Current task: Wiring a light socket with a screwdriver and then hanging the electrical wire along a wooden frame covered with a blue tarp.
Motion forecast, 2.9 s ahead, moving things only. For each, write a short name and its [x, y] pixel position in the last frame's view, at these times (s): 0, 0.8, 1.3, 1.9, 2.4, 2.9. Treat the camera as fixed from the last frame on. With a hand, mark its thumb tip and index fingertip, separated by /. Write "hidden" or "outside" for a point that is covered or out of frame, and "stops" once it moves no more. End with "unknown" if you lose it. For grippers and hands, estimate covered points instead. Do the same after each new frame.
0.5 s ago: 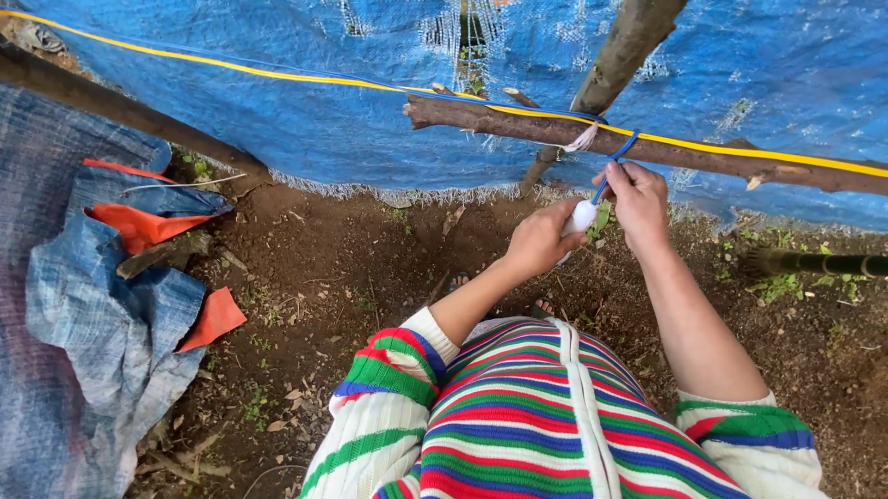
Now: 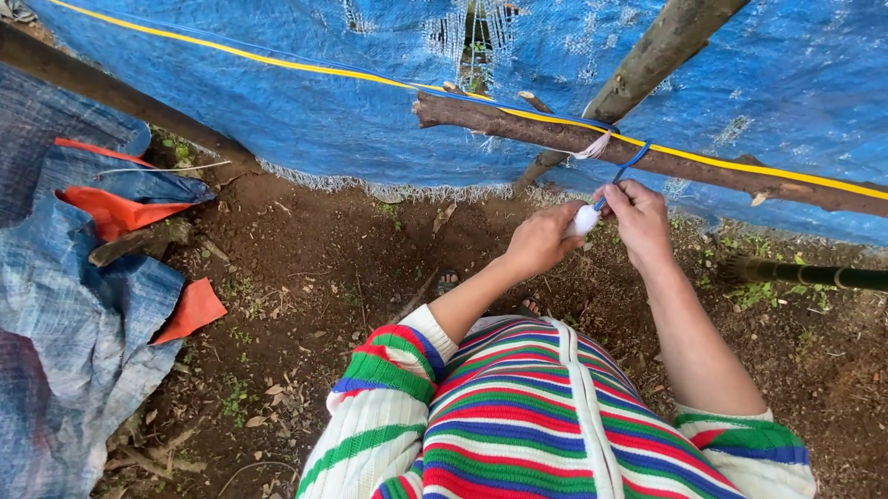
white light bulb in socket with blue cord: [586, 219] [574, 218] [593, 206] [594, 191] stops
left hand: [579, 244]/[580, 207] [579, 199]/[574, 177] [564, 224]/[557, 226] [536, 256]/[535, 235] [473, 343]/[465, 334] [426, 393]/[424, 384]
right hand: [609, 185]/[602, 198] [596, 201]/[597, 191] [612, 209]/[619, 183] [604, 258]/[599, 242] [656, 223]/[663, 189] [600, 254]/[601, 229]

